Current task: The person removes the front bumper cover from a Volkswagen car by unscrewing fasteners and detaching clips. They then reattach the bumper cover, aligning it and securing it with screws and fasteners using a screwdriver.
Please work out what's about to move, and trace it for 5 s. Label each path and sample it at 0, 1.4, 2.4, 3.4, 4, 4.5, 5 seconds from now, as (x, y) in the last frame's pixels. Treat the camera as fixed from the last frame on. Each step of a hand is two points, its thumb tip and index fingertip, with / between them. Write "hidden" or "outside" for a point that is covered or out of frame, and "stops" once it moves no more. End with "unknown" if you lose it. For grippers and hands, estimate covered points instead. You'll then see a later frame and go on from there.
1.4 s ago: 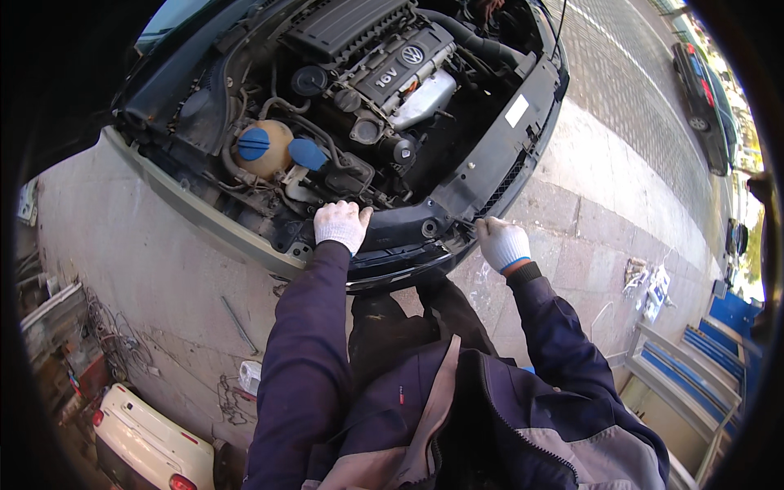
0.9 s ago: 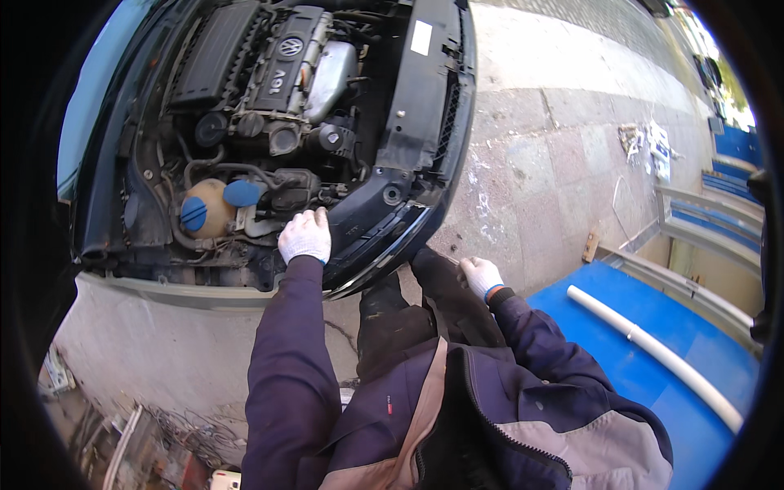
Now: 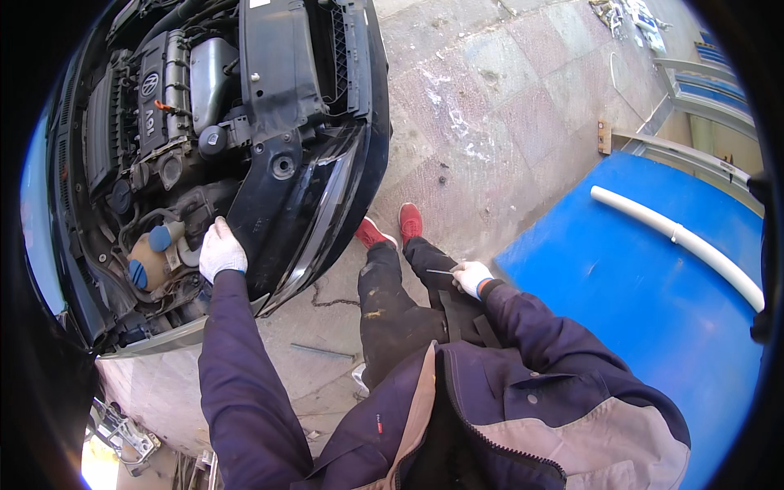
metal screwdriver: (441, 272) (420, 244) (454, 129) (492, 151) (501, 188) (509, 223) (507, 269)
left hand: (219, 218)/(220, 226) (202, 241)/(194, 229) (208, 216)/(197, 216) (174, 197)/(170, 189) (150, 202)/(150, 192) (147, 213)/(141, 198) (144, 208)/(142, 198)
right hand: (454, 272)/(450, 271) (434, 244)/(431, 246) (472, 136)/(459, 141) (501, 166)/(490, 158) (528, 188)/(519, 181) (508, 245)/(494, 233) (490, 316)/(475, 307)

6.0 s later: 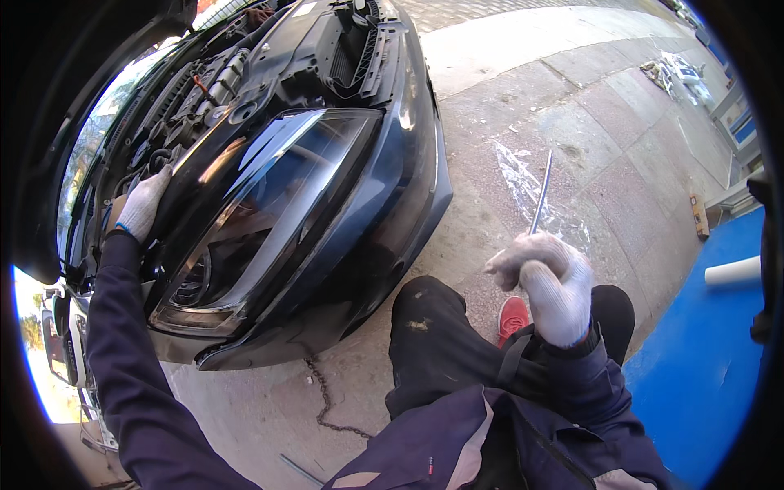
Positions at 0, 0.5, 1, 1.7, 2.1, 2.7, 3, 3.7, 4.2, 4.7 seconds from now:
metal screwdriver: (540, 200) (489, 196) (481, 180) (470, 140) (445, 173) (457, 160) hidden hidden hidden (400, 105)
black front bumper cover: (398, 178) (398, 178) (398, 178) (398, 178) (429, 164) (432, 164) (436, 161) (435, 152) (421, 129) (418, 135)
left hand: (165, 170)/(174, 179) (172, 169)/(178, 178) (169, 177)/(173, 183) (175, 205)/(177, 208) (192, 205)/(190, 212) (206, 188)/(217, 197) (250, 162)/(267, 170) (278, 185)/(284, 196) (277, 185)/(282, 199) (273, 178)/(278, 192)
right hand: (519, 267)/(499, 261) (459, 244)/(454, 232) (445, 230)/(445, 202) (416, 194)/(427, 155) (389, 166)/(405, 188) (399, 150)/(426, 170) (406, 147)/(427, 160) (406, 142)/(417, 149) (375, 130)/(387, 138) (358, 134)/(374, 149)

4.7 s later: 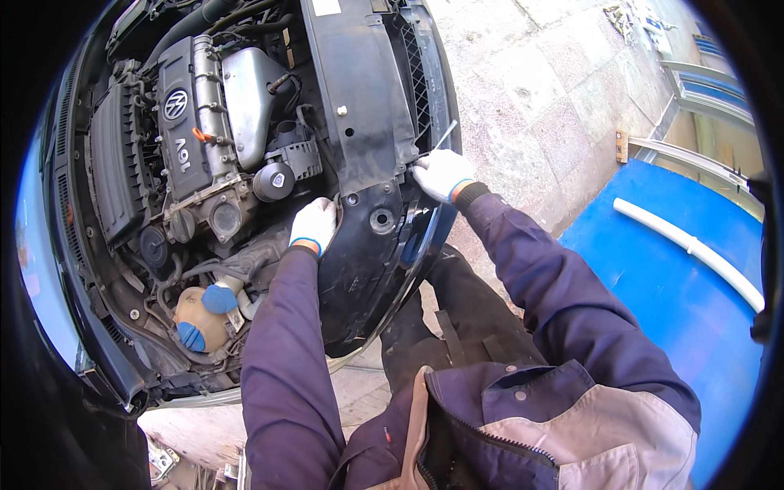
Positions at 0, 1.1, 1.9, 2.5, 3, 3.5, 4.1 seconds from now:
black front bumper cover: (453, 159) (455, 163) (457, 158) (454, 150) (455, 146) (452, 133) (447, 126)
left hand: (333, 203)/(330, 206) (330, 207)/(328, 208) (374, 217)/(332, 196) (371, 227)/(331, 202) (428, 293)/(436, 283) (414, 273)/(425, 234) (418, 280)/(417, 239)
right hand: (417, 168)/(421, 171) (419, 171)/(423, 174) (419, 170)/(421, 170) (411, 178)/(418, 173) (404, 170)/(413, 169) (409, 167)/(424, 167) (422, 162)/(436, 158)

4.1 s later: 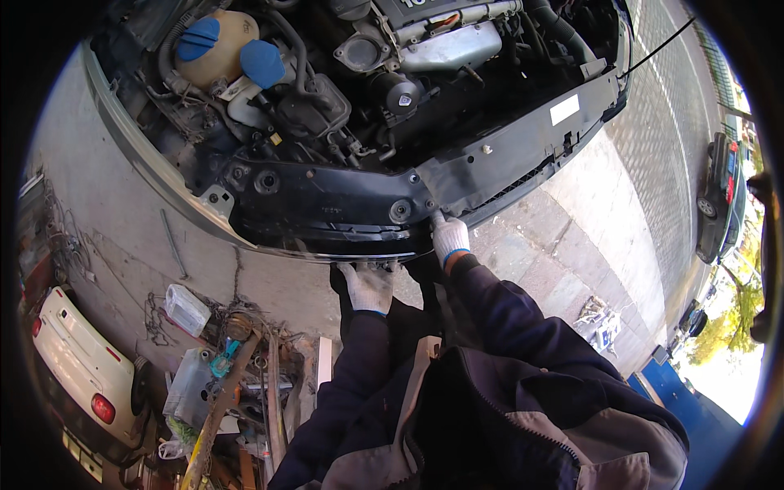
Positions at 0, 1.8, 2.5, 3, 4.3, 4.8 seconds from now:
left hand: (334, 262)/(365, 240) (328, 258)/(369, 242) (237, 242)/(252, 221) (231, 236)/(251, 223) (264, 294)/(271, 294) (280, 317)/(284, 315)

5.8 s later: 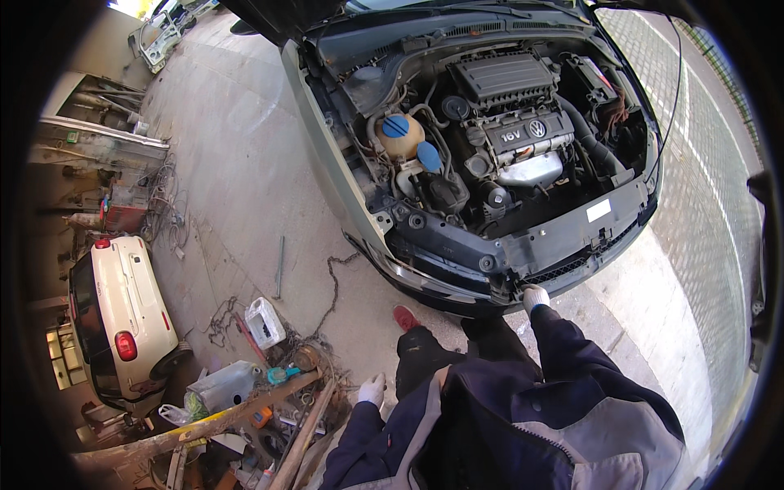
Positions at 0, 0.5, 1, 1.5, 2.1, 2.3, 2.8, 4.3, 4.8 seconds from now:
metal screwdriver: hidden hidden (316, 304) (255, 278) hidden hidden hidden (258, 234) hidden
left hand: (380, 373)/(383, 376) (337, 339)/(340, 338) (311, 320)/(320, 303) (256, 282)/(259, 278) (242, 269)/(246, 267) (228, 258)/(232, 258) (220, 256)/(225, 256) (261, 244)/(265, 244) (262, 310)/(266, 310)
right hand: (524, 291)/(518, 287) (473, 286)/(467, 283) (315, 327)/(318, 321) (264, 279)/(264, 277) (382, 86)/(388, 85) (391, 68)/(400, 70) (398, 68)/(410, 68) (494, 290)/(502, 287) (439, 280)/(438, 283)

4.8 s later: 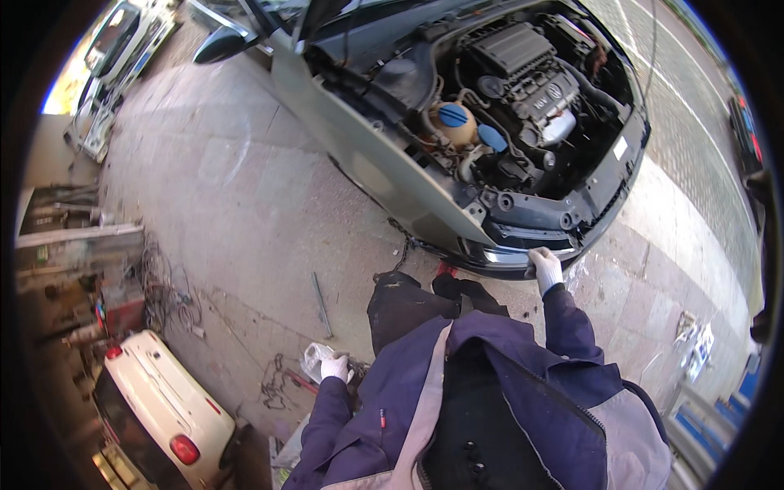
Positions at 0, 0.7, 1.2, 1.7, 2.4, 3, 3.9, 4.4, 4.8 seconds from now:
metal screwdriver: hidden hidden hidden (291, 403) (183, 364) (159, 343) (172, 309) stops
left hand: (345, 357)/(348, 354) (427, 429)/(424, 422) (399, 414)/(399, 406) (297, 400)/(298, 396) (188, 368)/(186, 364) (161, 342)/(161, 341) (171, 307)/(171, 307) (165, 308)/(164, 306) (165, 308)/(164, 305)
right hand: (529, 252)/(528, 254) (486, 265)/(481, 265) (394, 260)/(391, 262) (261, 275)/(265, 276) (186, 360)/(188, 353) (158, 320)/(163, 318) (175, 260)/(179, 257) (194, 260)/(195, 258) (175, 252)/(175, 251)

